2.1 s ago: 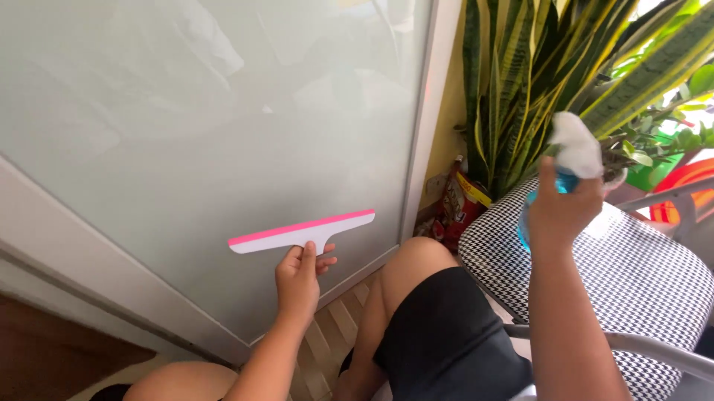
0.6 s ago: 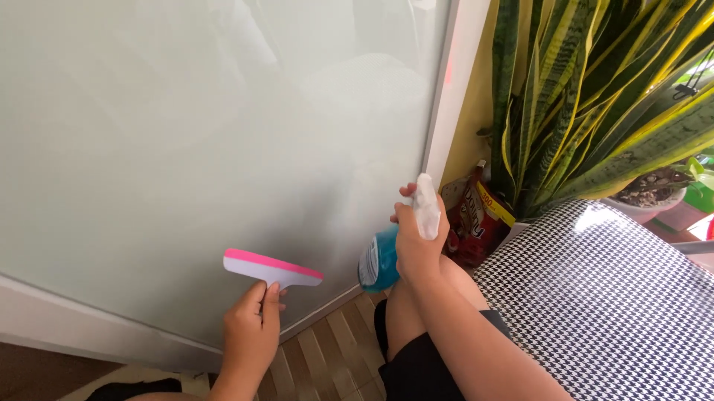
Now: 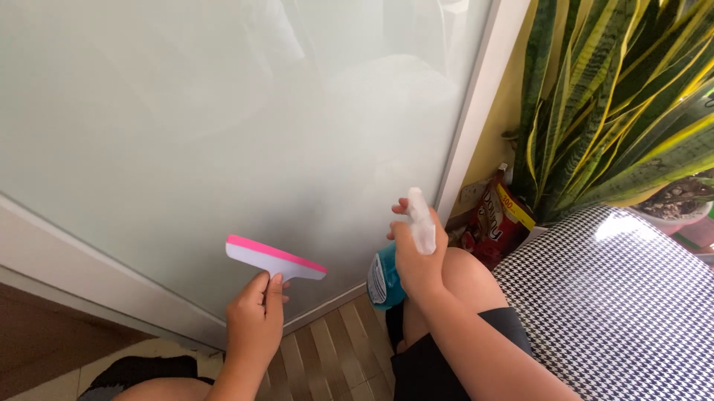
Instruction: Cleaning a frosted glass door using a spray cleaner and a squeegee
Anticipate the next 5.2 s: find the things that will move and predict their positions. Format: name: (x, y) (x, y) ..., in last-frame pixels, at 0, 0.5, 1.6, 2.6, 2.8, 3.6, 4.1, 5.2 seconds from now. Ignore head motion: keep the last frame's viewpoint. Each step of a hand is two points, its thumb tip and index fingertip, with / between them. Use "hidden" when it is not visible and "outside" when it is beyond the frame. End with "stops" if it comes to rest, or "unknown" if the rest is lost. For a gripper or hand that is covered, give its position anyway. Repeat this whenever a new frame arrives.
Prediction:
pink and white squeegee: (276, 260) (263, 264) (220, 290) (205, 301) (246, 276) (321, 249) (315, 244) (469, 115)
blue spray bottle with white nozzle: (398, 256) (372, 283) (318, 330) (314, 314) (467, 222) (641, 249) stops
left hand: (276, 278)/(279, 303) (263, 283)/(273, 301) (222, 309)/(237, 327) (208, 320)/(230, 332) (249, 296)/(265, 312) (319, 263)/(329, 278) (328, 262)/(337, 275) (153, 288)/(87, 282)
right hand: (398, 224)/(398, 203) (367, 250)/(363, 221) (304, 301)/(288, 275) (311, 274)/(301, 244) (484, 183)/(508, 167) (656, 186)/outside (344, 274)/(322, 242) (463, 138)/(459, 136)

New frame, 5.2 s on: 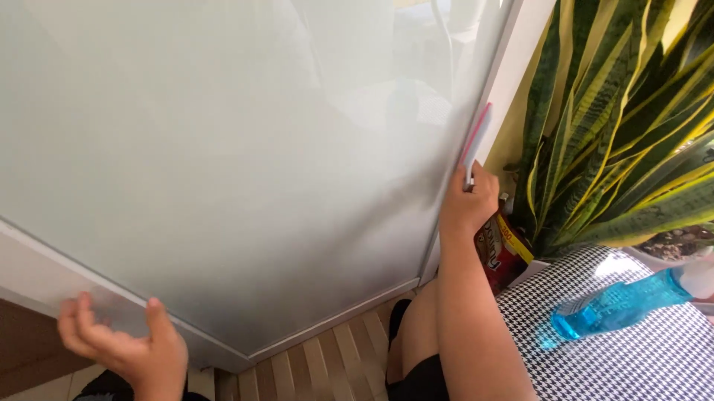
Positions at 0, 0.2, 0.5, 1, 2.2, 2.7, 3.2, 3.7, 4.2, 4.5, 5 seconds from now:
pink and white squeegee: (473, 147) (470, 144) (469, 137) (413, 158) (371, 177) (320, 216) (402, 149) (291, 241) (447, 170) (458, 174) (364, 212)
left hand: (151, 304)/(88, 297) (155, 293)/(68, 299) (160, 292)/(65, 304) (154, 298)/(68, 304) (155, 302)/(69, 304) (160, 301)/(72, 304) (166, 301)/(78, 299) (166, 302)/(77, 300) (164, 302)/(74, 300) stops
right hand: (466, 170)/(461, 166) (464, 167)/(466, 157) (462, 166)/(473, 149) (409, 184)/(413, 190) (373, 202)/(379, 206) (345, 221)/(337, 236) (405, 177)/(411, 183) (300, 244)/(297, 258) (442, 193)/(451, 197) (452, 197)/(458, 201) (364, 232)/(374, 236)

